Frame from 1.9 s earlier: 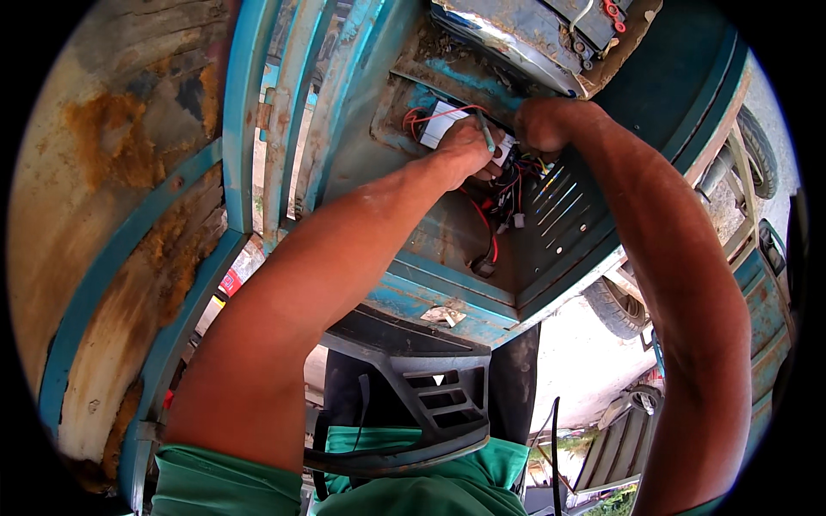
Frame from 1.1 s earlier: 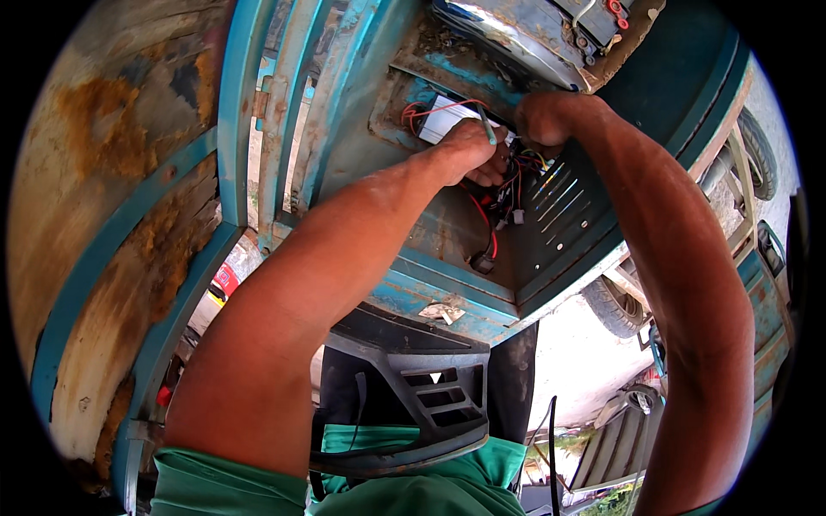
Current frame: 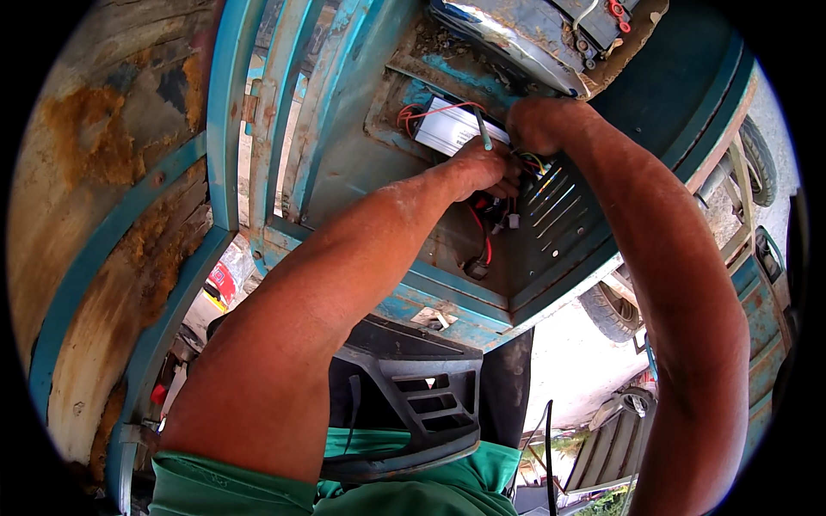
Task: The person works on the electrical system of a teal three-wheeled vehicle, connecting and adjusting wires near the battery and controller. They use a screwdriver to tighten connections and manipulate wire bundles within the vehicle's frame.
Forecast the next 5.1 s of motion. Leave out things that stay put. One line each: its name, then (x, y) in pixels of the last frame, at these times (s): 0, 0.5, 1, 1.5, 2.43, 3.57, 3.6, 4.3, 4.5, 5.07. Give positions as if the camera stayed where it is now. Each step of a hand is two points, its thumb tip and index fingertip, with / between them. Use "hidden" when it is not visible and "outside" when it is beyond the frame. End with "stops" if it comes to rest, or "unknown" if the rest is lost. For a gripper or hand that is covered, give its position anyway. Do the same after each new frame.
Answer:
left hand: (516, 170)/(520, 170) (519, 171)/(520, 171) (516, 173)/(520, 169) (505, 164)/(507, 162) (505, 162)/(505, 168) (493, 165)/(494, 153) (493, 166)/(494, 154) (482, 173)/(482, 165) (506, 157)/(501, 145) (494, 138)/(490, 157)
right hand: (523, 141)/(523, 142) (521, 142)/(522, 143) (523, 152)/(518, 148) (524, 154)/(523, 150) (520, 164)/(517, 156) (520, 162)/(519, 153) (520, 161)/(519, 152) (535, 145)/(531, 145) (533, 150)/(531, 151) (542, 155)/(537, 153)

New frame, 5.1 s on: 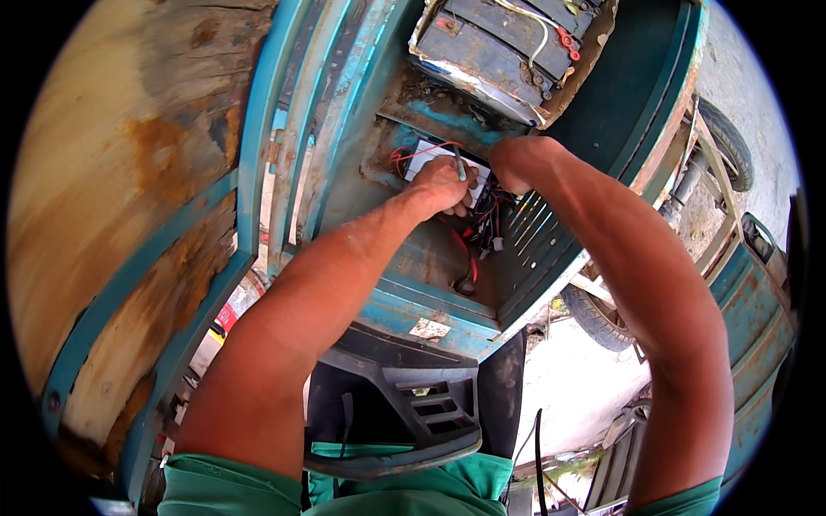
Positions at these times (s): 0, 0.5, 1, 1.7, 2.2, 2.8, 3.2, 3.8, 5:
left hand: (473, 172)/(471, 189) (415, 214)/(401, 212) (415, 432)/(407, 427) (435, 397)/(399, 385) (390, 358)/(351, 347) (388, 377)/(328, 351) (334, 303)/(292, 281) (373, 355)/(313, 319) (367, 342)/(311, 310)
right hand: (515, 182)/(512, 180) (540, 181)/(548, 175) (528, 174)/(544, 158) (554, 352)/(547, 350) (618, 373)/(614, 364) (638, 470)/(637, 467) (635, 510)/(638, 509) (636, 511)/(630, 510) (630, 487)/(623, 487)

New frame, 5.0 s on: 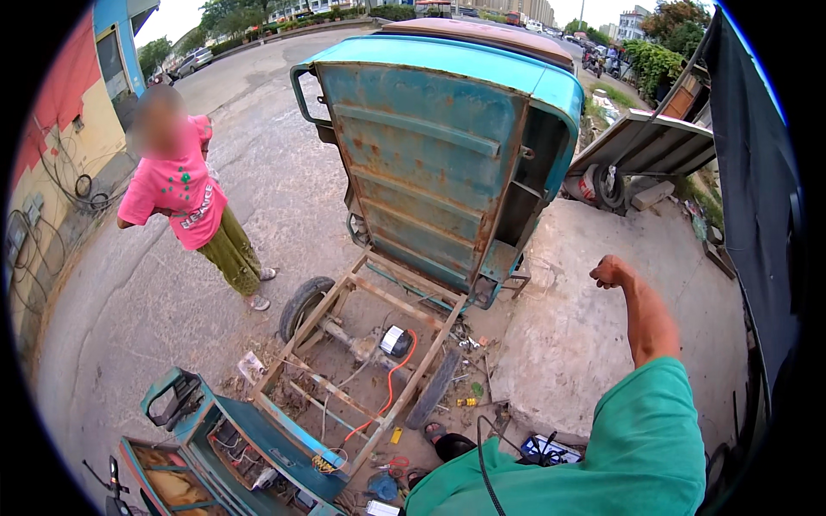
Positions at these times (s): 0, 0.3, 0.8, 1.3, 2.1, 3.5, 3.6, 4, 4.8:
right hand: (596, 272)/(600, 282) (594, 287)/(598, 296) (591, 292)/(595, 299) (591, 290)/(595, 295) (522, 346)/(527, 340) (512, 394)/(515, 393) (507, 393)/(510, 393) (495, 401)/(500, 401) (538, 402)/(535, 410)

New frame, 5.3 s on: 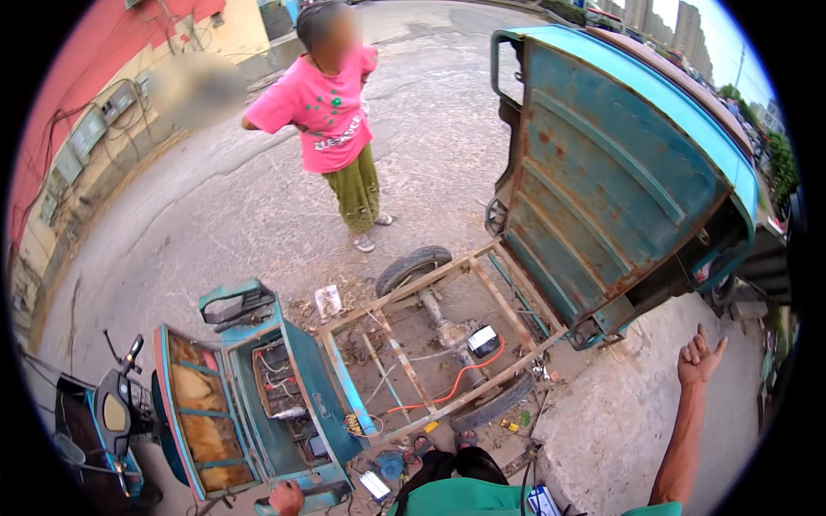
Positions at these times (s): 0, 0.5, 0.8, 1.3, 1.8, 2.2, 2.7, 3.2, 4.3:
left hand: (289, 484)/(283, 488) (296, 485)/(292, 492) (295, 484)/(292, 490) (300, 487)/(296, 491) (304, 482)/(301, 489) stops
right hand: (723, 334)/(700, 321) (718, 323)/(700, 331) (716, 324)/(698, 337) (688, 312)/(675, 325) (702, 286)/(696, 300) (682, 316)/(679, 332) (649, 329)/(651, 341) (636, 356)/(640, 365) (322, 429)/(311, 372)

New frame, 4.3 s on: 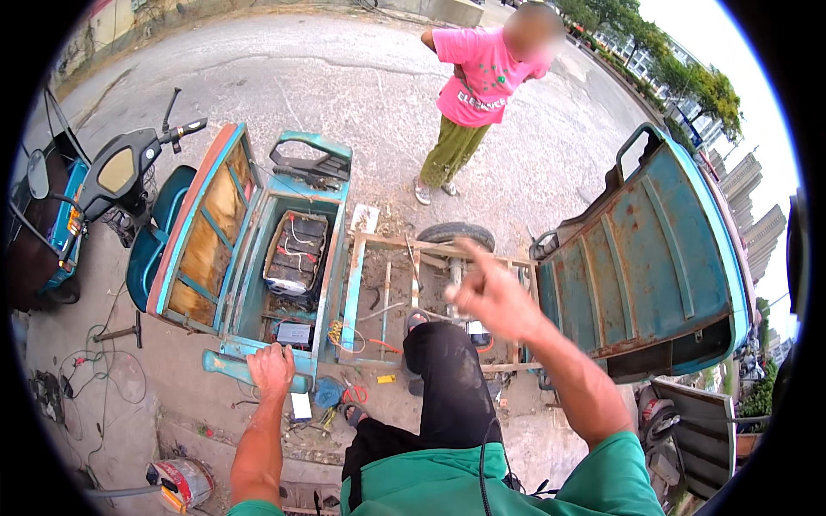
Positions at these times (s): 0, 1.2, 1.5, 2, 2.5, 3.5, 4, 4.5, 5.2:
left hand: (287, 347)/(279, 354) (286, 355)/(278, 359) (289, 355)/(281, 363) (292, 353)/(284, 355) (294, 355)/(287, 359) (285, 354)/(275, 348) (261, 366)/(255, 369) (350, 412)/(352, 414) (335, 416)/(330, 416)
right hand: (463, 278)/(476, 229) (644, 183)/(604, 162) (453, 359)/(442, 332) (434, 367)/(424, 345) (424, 379)/(416, 360) (318, 303)/(311, 300) (316, 310)/(318, 305) (319, 301)/(322, 298) (333, 294)/(327, 289)

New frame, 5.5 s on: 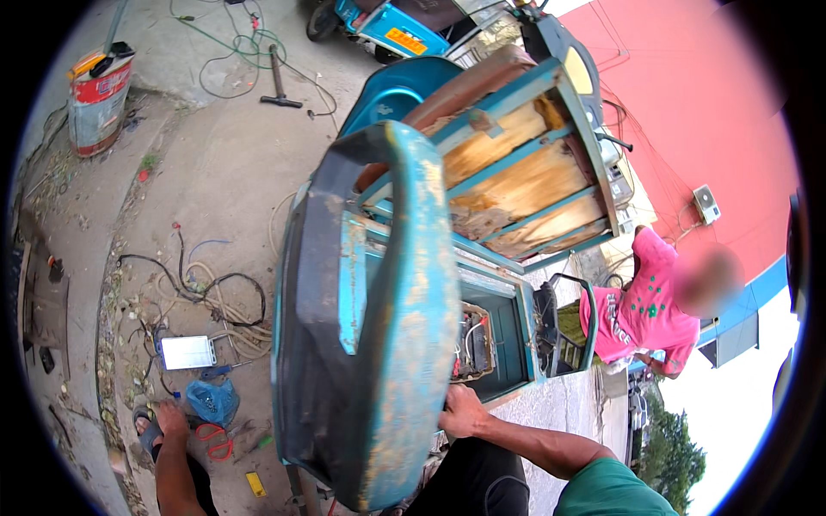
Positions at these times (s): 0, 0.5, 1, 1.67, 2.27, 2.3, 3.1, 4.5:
yellow-handled pliers: (163, 419) (190, 461) (224, 502) outside (423, 385) (415, 385) (370, 382) (357, 389)
multicolored wire bundle: (346, 406) (346, 406) (346, 406) (320, 407) (335, 408) stops
left hand: (178, 412)/(172, 402) (159, 434)/(154, 443) (194, 487)/(210, 506) outside (414, 413)/(390, 411) (407, 410)/(383, 410) (359, 404)/(340, 400) (348, 411)/(329, 409)
right hand: (417, 407)/(421, 401) (407, 415)/(408, 411) (392, 408)/(386, 407) (344, 402)/(339, 405) (346, 397)/(344, 409) (345, 398)/(343, 410) (345, 399)/(339, 409) (345, 402)/(334, 407)

